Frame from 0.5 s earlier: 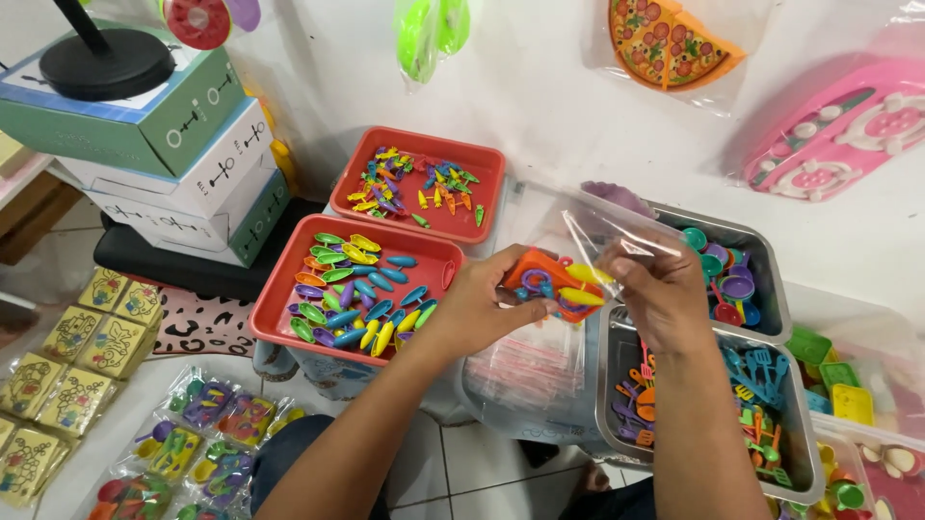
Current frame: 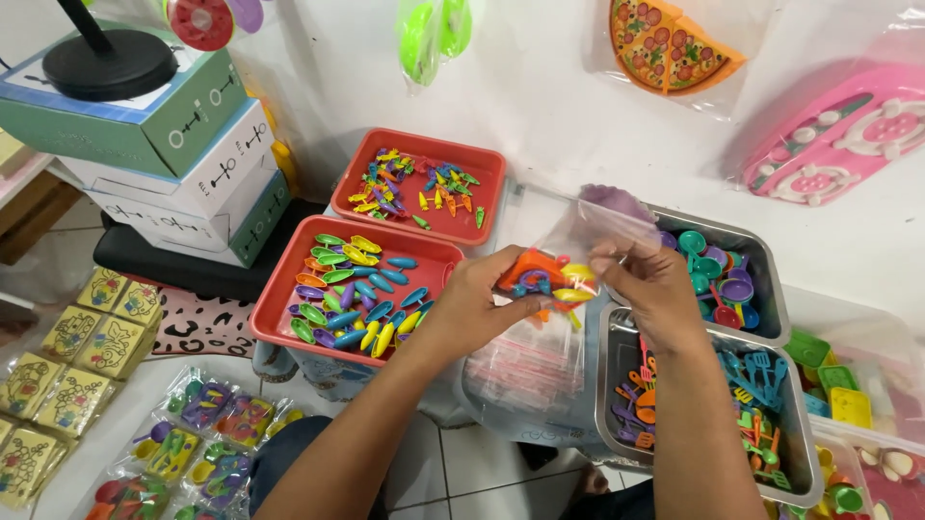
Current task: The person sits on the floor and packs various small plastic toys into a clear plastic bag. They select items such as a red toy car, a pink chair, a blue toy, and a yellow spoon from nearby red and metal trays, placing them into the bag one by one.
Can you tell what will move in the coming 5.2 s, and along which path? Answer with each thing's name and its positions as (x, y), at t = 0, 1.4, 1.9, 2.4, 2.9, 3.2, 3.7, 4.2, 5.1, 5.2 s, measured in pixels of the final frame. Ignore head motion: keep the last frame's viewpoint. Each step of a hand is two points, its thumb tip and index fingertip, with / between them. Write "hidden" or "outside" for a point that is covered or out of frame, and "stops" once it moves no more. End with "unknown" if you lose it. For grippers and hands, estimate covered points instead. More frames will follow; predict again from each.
clear plastic bag with small toys: (575, 264) (568, 255) (565, 265) (515, 290) (517, 270) (526, 273) (519, 278) (493, 279) (480, 280) (487, 276)
small orange toy pot: hidden hidden hidden hidden hidden hidden hidden (668, 242) (496, 265) (496, 269)
left hand: (544, 308)/(543, 271) (550, 308)/(542, 272) (554, 303)/(544, 274) (508, 251)/(513, 218) (525, 258)/(536, 244) (519, 257)/(522, 263) (492, 256)/(505, 227) (515, 282)/(512, 259) (503, 293)/(514, 257) (500, 286)/(509, 251)
right hand: (595, 267)/(596, 255) (592, 260)/(592, 247) (608, 245)/(593, 241) (537, 326)/(527, 301) (568, 301)/(565, 277) (548, 304)/(541, 289) (549, 286)/(553, 271) (699, 263)/(717, 235) (511, 272)/(510, 253) (516, 261)/(540, 218)

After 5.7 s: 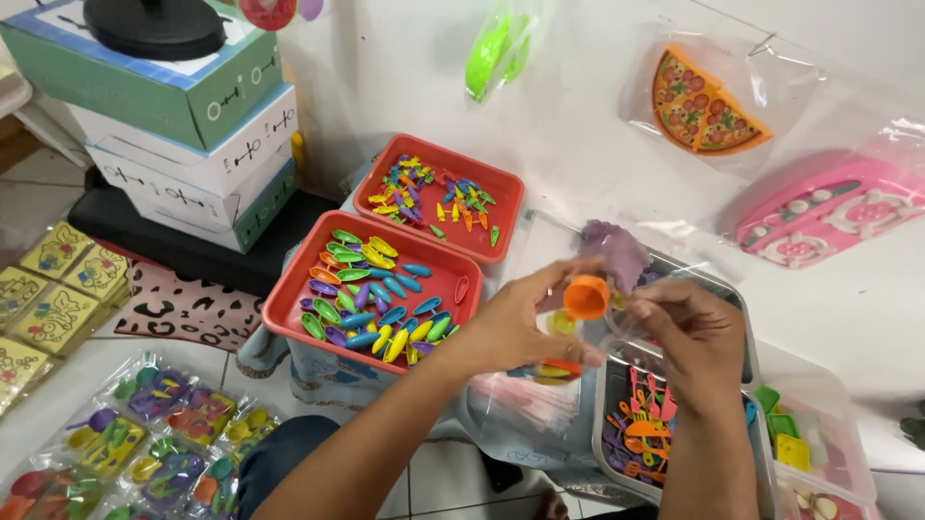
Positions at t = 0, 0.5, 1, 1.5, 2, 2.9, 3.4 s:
clear plastic bag with small toys: (614, 300) (637, 295) (652, 290) (581, 239) (602, 262) (627, 320) (625, 324)
small orange toy pot: (585, 298) (569, 326) (575, 317) (526, 268) (540, 289) (572, 350) (573, 351)
yellow toy spoon: (562, 325) (562, 325) (562, 325) (562, 325) (600, 293) (789, 319) (746, 336)
left hand: (594, 367)/(598, 269) (600, 354)/(609, 306) (592, 341)/(604, 296) (548, 289)/(555, 252) (557, 313)/(569, 277) (579, 378)/(601, 345) (577, 380)/(606, 349)
right hand: (635, 308)/(642, 299) (669, 292)/(674, 288) (697, 287)/(711, 281) (592, 334)/(595, 332) (614, 319)/(615, 309) (844, 333)/(870, 337) (765, 328)/(788, 314)

